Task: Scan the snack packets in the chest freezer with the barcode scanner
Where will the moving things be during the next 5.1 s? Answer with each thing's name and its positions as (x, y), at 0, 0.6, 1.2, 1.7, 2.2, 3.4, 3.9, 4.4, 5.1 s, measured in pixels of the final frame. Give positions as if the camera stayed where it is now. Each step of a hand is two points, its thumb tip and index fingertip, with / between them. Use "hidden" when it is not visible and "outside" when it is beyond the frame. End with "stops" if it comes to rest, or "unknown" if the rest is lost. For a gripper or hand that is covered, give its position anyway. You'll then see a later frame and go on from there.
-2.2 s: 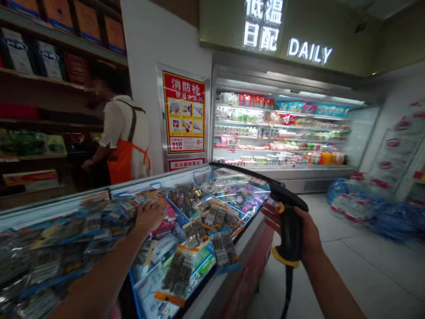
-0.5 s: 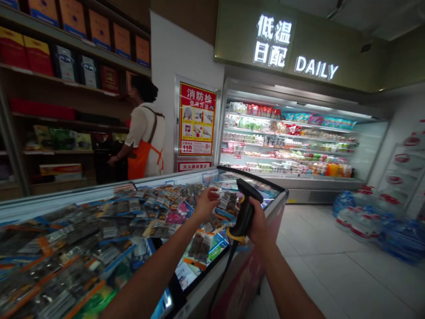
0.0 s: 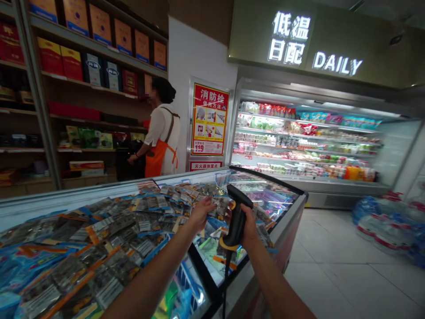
black and yellow barcode scanner: (236, 218) (248, 212) (245, 228) (245, 225) (251, 226) (265, 232) (261, 233) (254, 231) (251, 226)
clear snack packet: (219, 206) (223, 199) (219, 198) (217, 198) (202, 197) hidden hidden hidden hidden
clear snack packet: hidden hidden hidden hidden hidden hidden (228, 203) (225, 201) (198, 194)
left hand: (220, 205)/(218, 199) (222, 195)/(220, 190) (219, 197)/(217, 191) (217, 198)/(216, 192) (200, 198)/(197, 189) unknown
right hand: (240, 203)/(232, 203) (251, 198)/(243, 201) (243, 207)/(237, 216) (243, 205)/(238, 214) (251, 208)/(246, 215) (264, 213)/(260, 221) (260, 213)/(254, 220) (253, 211)/(247, 219) (249, 207)/(246, 214)

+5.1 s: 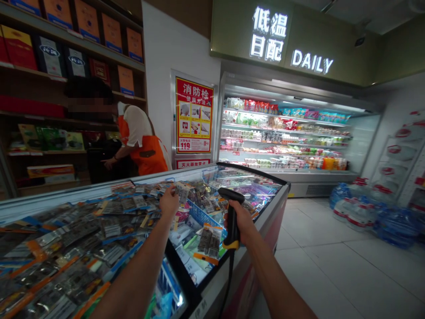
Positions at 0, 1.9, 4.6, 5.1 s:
black and yellow barcode scanner: (232, 219) (239, 219) (244, 220) (236, 225)
orange-edged snack packet: (209, 243) (197, 191) hidden hidden
left hand: (176, 195)/(176, 186) (187, 190)/(189, 188) unknown
right hand: (230, 200)/(228, 208) (239, 199)/(234, 207) (243, 201)/(239, 208) (233, 205)/(230, 213)

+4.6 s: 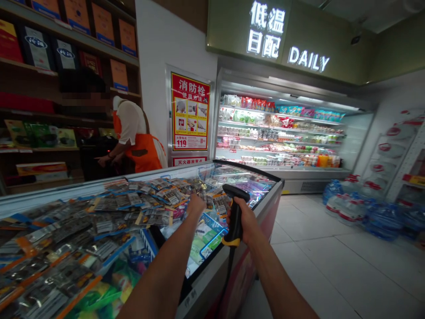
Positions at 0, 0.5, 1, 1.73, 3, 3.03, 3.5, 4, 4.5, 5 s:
black and yellow barcode scanner: (235, 215) (227, 220) (225, 218) (237, 216) (241, 220) (243, 221) (237, 219) (232, 220) (228, 226) (235, 222)
clear snack packet: hidden (204, 195) (203, 195) (178, 196) hidden hidden hidden hidden hidden hidden
orange-edged snack packet: hidden hidden hidden (221, 205) (221, 205) (222, 206) (214, 199) (203, 197) (201, 196) (188, 195)
right hand: (235, 197)/(231, 204) (224, 200)/(222, 208) (224, 199)/(221, 207) (236, 198)/(232, 206) (240, 202)/(237, 211) (241, 202)/(238, 212) (238, 203)/(234, 211) (230, 200)/(225, 208) (224, 204)/(220, 213) (232, 203)/(229, 212)

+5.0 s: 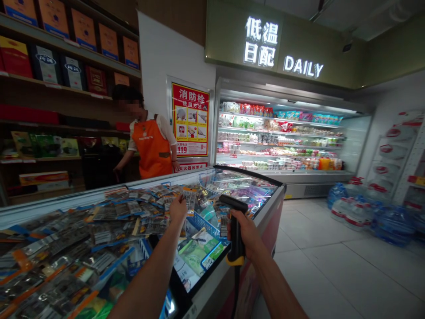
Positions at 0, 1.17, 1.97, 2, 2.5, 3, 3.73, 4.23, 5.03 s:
black and yellow barcode scanner: (236, 230) (251, 235) (231, 239) (231, 239) (228, 233) (228, 231) (231, 230) (236, 230) (254, 234)
orange-edged snack packet: (188, 202) (170, 210) (170, 210) (170, 210) (170, 210) (170, 210) hidden hidden hidden
blue-edged snack packet: hidden (228, 225) (206, 204) (206, 205) (206, 203) (206, 202) hidden hidden hidden
left hand: (187, 195)/(185, 194) (218, 208)/(218, 211) (201, 200)/(200, 199) (201, 200)/(200, 199) (201, 199)/(200, 198) (199, 198)/(198, 196) unknown
right hand: (232, 210)/(230, 219) (247, 214)/(244, 223) (228, 216)/(225, 225) (227, 216)/(224, 225) (225, 211)/(221, 220) (225, 208)/(220, 217) (228, 209)/(225, 218) (233, 211)/(230, 218) (250, 214)/(248, 221)

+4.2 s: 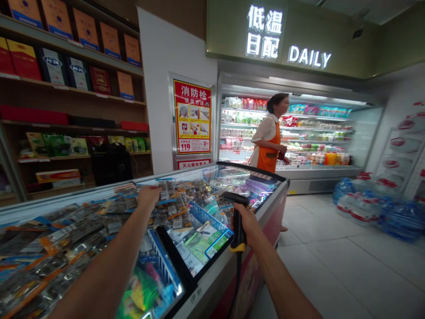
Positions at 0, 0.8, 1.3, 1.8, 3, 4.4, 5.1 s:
black and yellow barcode scanner: (238, 222) (255, 225) (244, 226) (232, 225) (229, 220) (252, 219) (252, 221)
blue-edged snack packet: hidden hidden (217, 202) hidden (209, 199) (161, 191) hidden
right hand: (235, 204)/(232, 211) (251, 206)/(249, 213) (240, 205)/(237, 213) (228, 205)/(225, 213) (224, 200)/(221, 207) (247, 201)/(246, 209) (248, 203)/(246, 210)

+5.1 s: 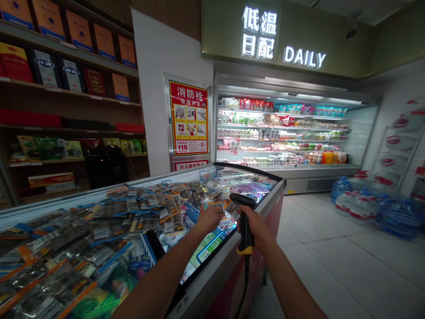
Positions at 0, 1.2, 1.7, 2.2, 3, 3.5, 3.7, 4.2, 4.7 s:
black and yellow barcode scanner: (244, 224) (225, 228) (230, 225) (235, 221) (255, 228) (230, 228) (226, 229) (228, 228) (242, 226)
orange-edged snack packet: (226, 213) (201, 203) (168, 191) (151, 192) hidden hidden hidden hidden hidden
clear snack packet: hidden hidden hidden hidden (230, 206) (207, 202) (205, 202) (203, 199) (184, 194)
left hand: (222, 216)/(222, 216) (200, 200)/(199, 194) (166, 189)/(161, 183) (149, 189)/(146, 185) (227, 216)/(218, 198) (201, 208)/(194, 189) (202, 208)/(194, 189) (199, 205)/(192, 188) (187, 199)/(186, 189)
right hand: (240, 206)/(238, 213) (221, 205)/(218, 215) (226, 205)/(224, 213) (231, 203)/(230, 211) (251, 206)/(248, 215) (225, 208)/(224, 215) (221, 208)/(219, 216) (223, 207)/(221, 215) (239, 207)/(236, 214)

